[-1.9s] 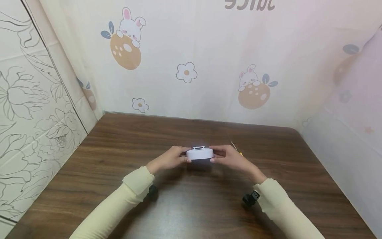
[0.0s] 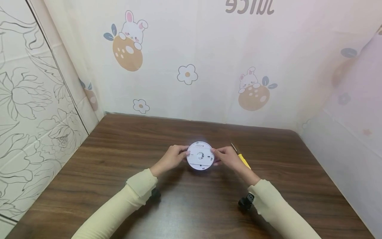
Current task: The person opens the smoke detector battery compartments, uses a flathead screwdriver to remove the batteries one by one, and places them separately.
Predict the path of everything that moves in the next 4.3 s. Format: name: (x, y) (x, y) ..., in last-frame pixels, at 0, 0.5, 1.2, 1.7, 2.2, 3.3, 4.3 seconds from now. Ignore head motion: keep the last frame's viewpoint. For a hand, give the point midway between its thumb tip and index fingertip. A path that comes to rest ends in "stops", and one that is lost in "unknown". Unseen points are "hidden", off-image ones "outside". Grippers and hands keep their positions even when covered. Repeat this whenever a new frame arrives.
left hand: (196, 151) (196, 156) (196, 160) (196, 159) (200, 156) (201, 161) (202, 161)
right hand: (216, 153) (216, 157) (215, 161) stops

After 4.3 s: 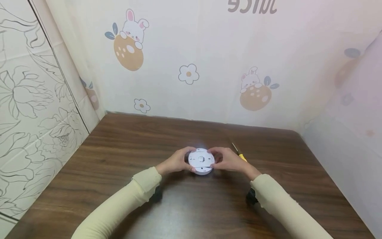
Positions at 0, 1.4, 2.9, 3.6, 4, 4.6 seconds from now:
white cover plate: (201, 159) (202, 159) (211, 139) (217, 136) stops
right hand: (214, 160) (212, 156) (223, 136) (230, 135) stops

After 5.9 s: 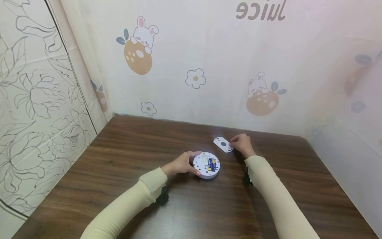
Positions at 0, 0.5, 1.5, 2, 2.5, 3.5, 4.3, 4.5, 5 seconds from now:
yellow-handled screwdriver: (246, 161) (246, 161) (247, 163) (250, 160) (249, 157) (240, 161) (235, 162) (234, 161) (227, 155)
right hand: (237, 143) (244, 145) (255, 169) (259, 164) (257, 159) (247, 163) (241, 165) (240, 163) (236, 157)

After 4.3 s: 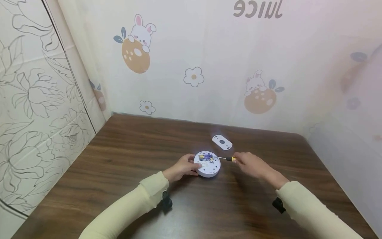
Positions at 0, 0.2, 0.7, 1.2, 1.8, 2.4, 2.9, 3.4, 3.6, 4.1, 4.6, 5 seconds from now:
yellow-handled screwdriver: (233, 159) (232, 158) (226, 153) (222, 153) (227, 153) (231, 156) (231, 157) (232, 159) stops
right hand: (239, 163) (239, 161) (235, 154) (232, 154) (237, 154) (237, 155) (238, 157) (237, 159) stops

